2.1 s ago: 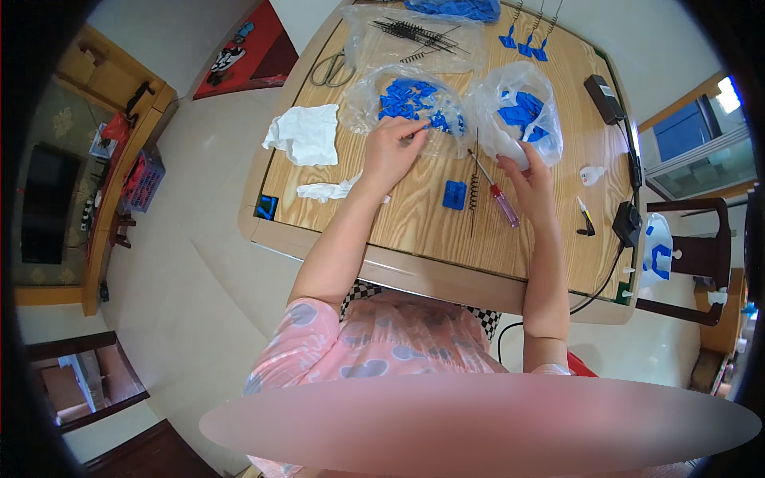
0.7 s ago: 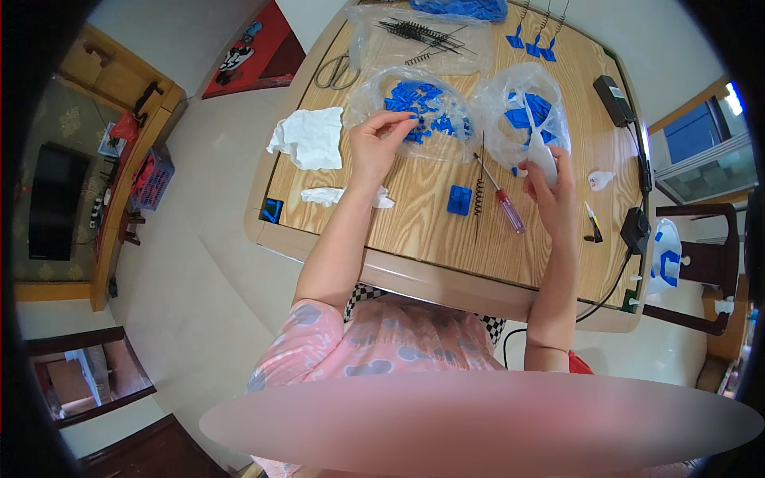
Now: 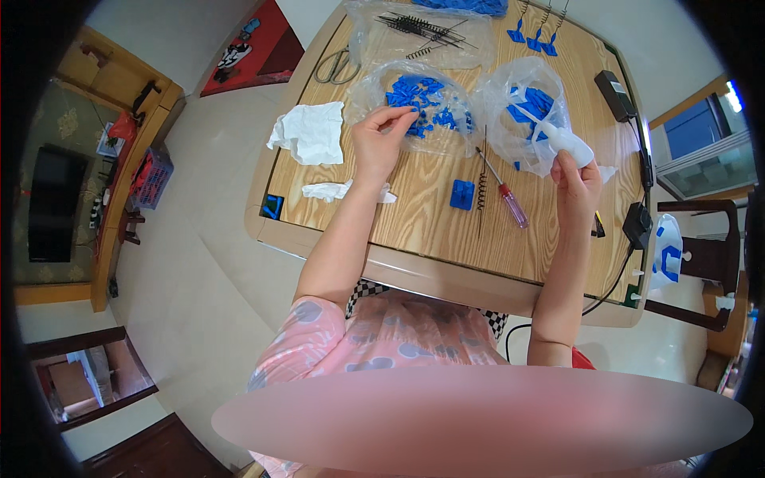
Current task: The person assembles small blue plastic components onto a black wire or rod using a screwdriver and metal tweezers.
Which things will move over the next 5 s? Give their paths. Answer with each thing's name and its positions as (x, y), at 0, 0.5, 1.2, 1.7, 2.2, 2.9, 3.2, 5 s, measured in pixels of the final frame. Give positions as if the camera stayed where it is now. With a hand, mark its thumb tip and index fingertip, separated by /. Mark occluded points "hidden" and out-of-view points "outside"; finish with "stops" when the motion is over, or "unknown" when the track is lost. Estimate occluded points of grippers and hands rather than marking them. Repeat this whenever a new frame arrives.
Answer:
small blue plastic cap: (416, 110) (430, 118) (430, 119) (431, 120) (431, 121) (432, 121) (433, 121) hidden
left hand: (414, 117)/(411, 111) (428, 126)/(426, 120) stops

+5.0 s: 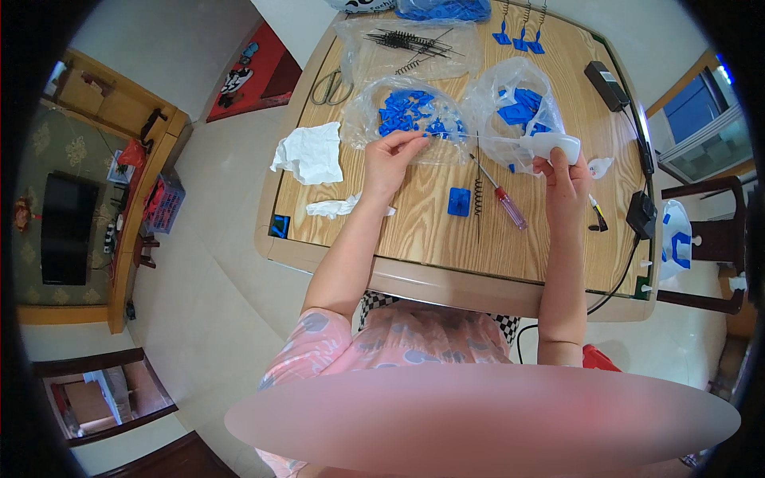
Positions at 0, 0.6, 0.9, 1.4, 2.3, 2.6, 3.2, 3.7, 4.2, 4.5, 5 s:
white glue bottle: (552, 147) (553, 146) (552, 146) (551, 146) (551, 146) (551, 147) (551, 146) (556, 141) (579, 100) (577, 111) (569, 115)
right hand: (556, 149)/(549, 138) (557, 149)/(549, 136) (556, 149)/(549, 139) (556, 148)/(550, 135) (555, 148)/(549, 136) (555, 148)/(549, 137) (556, 149)/(549, 137) (554, 146)/(562, 133) (573, 101)/(583, 92) (570, 110)/(581, 106) (494, 167)/(483, 157)

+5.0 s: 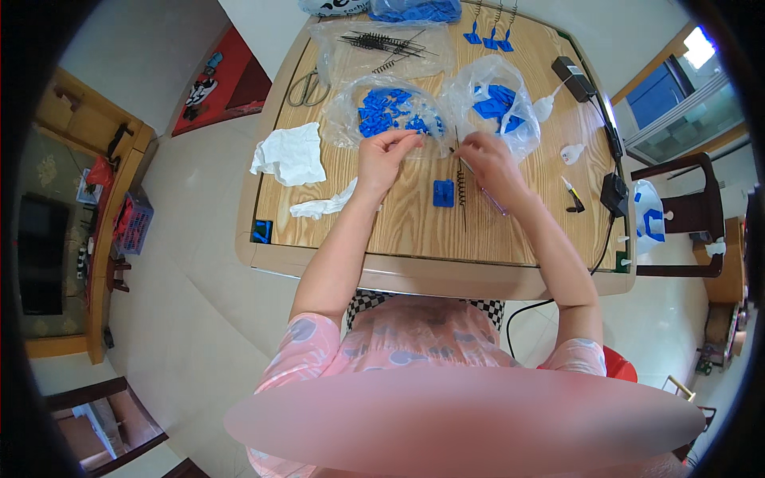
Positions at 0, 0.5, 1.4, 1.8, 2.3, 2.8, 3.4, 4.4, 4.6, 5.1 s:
small blue plastic cap: (420, 133) (418, 132) (328, 169) (325, 193) (325, 192) (323, 191) (414, 158) (443, 152) stops
black coiled wire rod: (461, 188) (501, 135) (333, 131) (310, 152) (304, 158) (310, 147) (525, 103) (519, 150) (506, 125) (507, 131)
large white tissue: (289, 154) (289, 154) (289, 154) (290, 162) (289, 171) (291, 166) stops
left hand: (415, 138)/(417, 134) (414, 139)/(416, 135) (329, 175)/(329, 168) (324, 199)/(325, 192) (325, 198)/(327, 193) (324, 198)/(324, 192) (409, 167)/(415, 160) (440, 157)/(443, 152) stops
right hand: (474, 159)/(463, 150) (485, 132)/(482, 121) (349, 137)/(349, 134) (324, 171)/(333, 163) (317, 183)/(327, 179) (318, 168)/(325, 165) (490, 112)/(480, 111) (494, 139)/(492, 131) (486, 142)/(482, 137) (483, 144)/(479, 140)

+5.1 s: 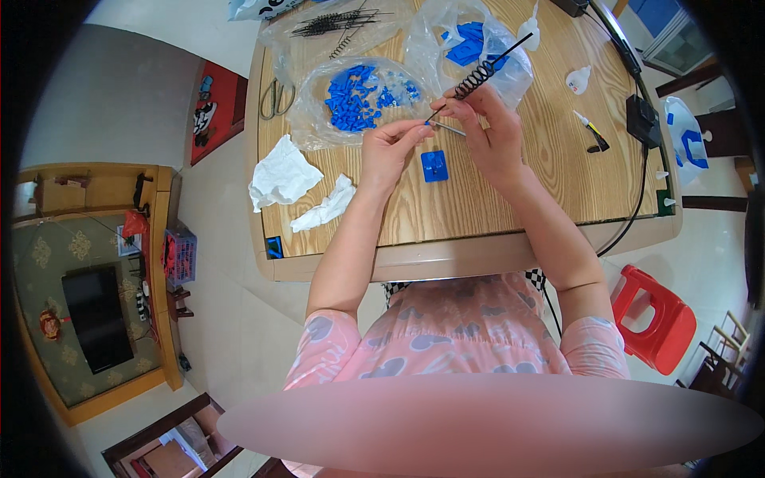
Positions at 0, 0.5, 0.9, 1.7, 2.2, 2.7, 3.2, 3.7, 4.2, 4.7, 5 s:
black coiled wire rod: (475, 79) (469, 77) (452, 73) (450, 73) (461, 71) (457, 73) (458, 71) (464, 71) (467, 70) (466, 69) (461, 73)

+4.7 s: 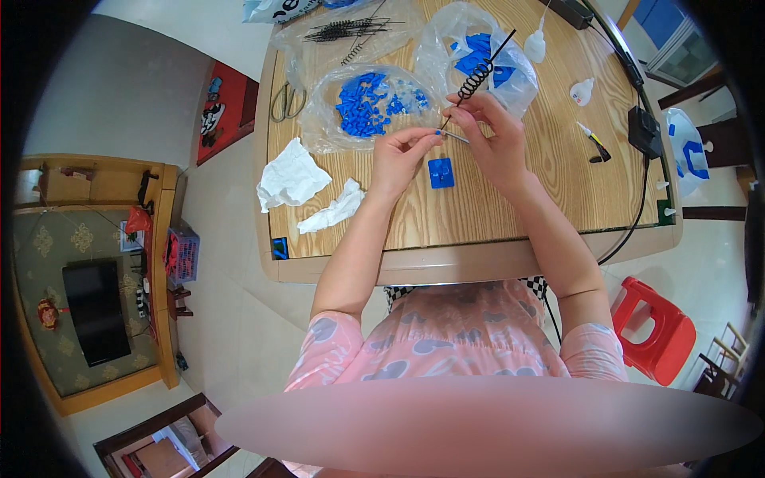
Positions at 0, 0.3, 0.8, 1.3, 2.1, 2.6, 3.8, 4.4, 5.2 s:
small blue plastic cap: (438, 131) (439, 132) (439, 133) (436, 130) (426, 128) (440, 140) (443, 144) stops
black coiled wire rod: (475, 80) (469, 83) (457, 88) (473, 81) (489, 73) (496, 68) (478, 57) (473, 57) (458, 64)
left hand: (436, 138)/(438, 131) (437, 140)/(438, 131) (436, 139)/(437, 132) (432, 136)/(435, 130) (421, 131)/(431, 128) (433, 143)/(441, 141) (438, 148)/(445, 148) stops

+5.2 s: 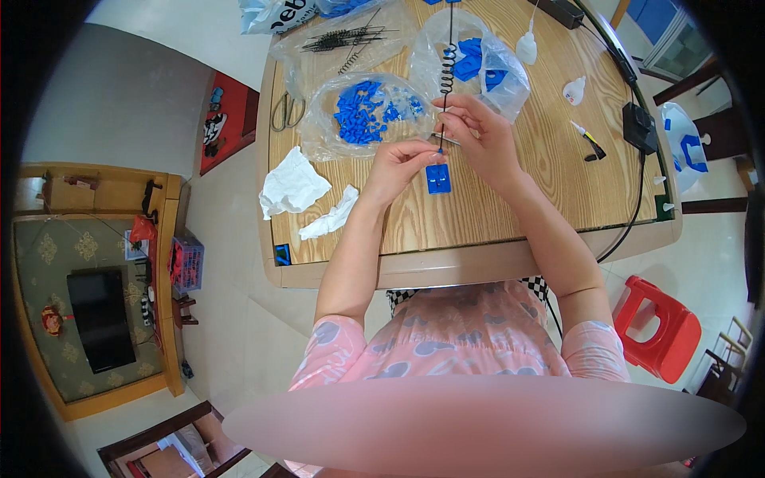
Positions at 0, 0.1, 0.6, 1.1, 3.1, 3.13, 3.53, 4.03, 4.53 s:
small blue plastic cap: (441, 151) (440, 144) (440, 142) (417, 161) (361, 192) (361, 189) (376, 162) (412, 120) (409, 126)
black coiled wire rod: (448, 69) (466, 63) (468, 65) (451, 76) (383, 139) (382, 141) (426, 142) (482, 143) (475, 163)
left hand: (435, 155)/(440, 151) (431, 150)/(437, 145) (383, 138)/(383, 141) (323, 199)/(320, 192) (344, 206)/(341, 196) (354, 204)/(354, 193) (375, 176)/(382, 156) (407, 144)/(399, 110) (406, 157)/(394, 118)
right hand: (447, 117)/(439, 103) (451, 114)/(443, 99) (452, 111)/(447, 99) (429, 127)/(425, 118) (367, 176)/(369, 168) (367, 177)/(370, 168) (398, 157)/(393, 152) (441, 135)/(441, 128) (440, 148)/(435, 138)

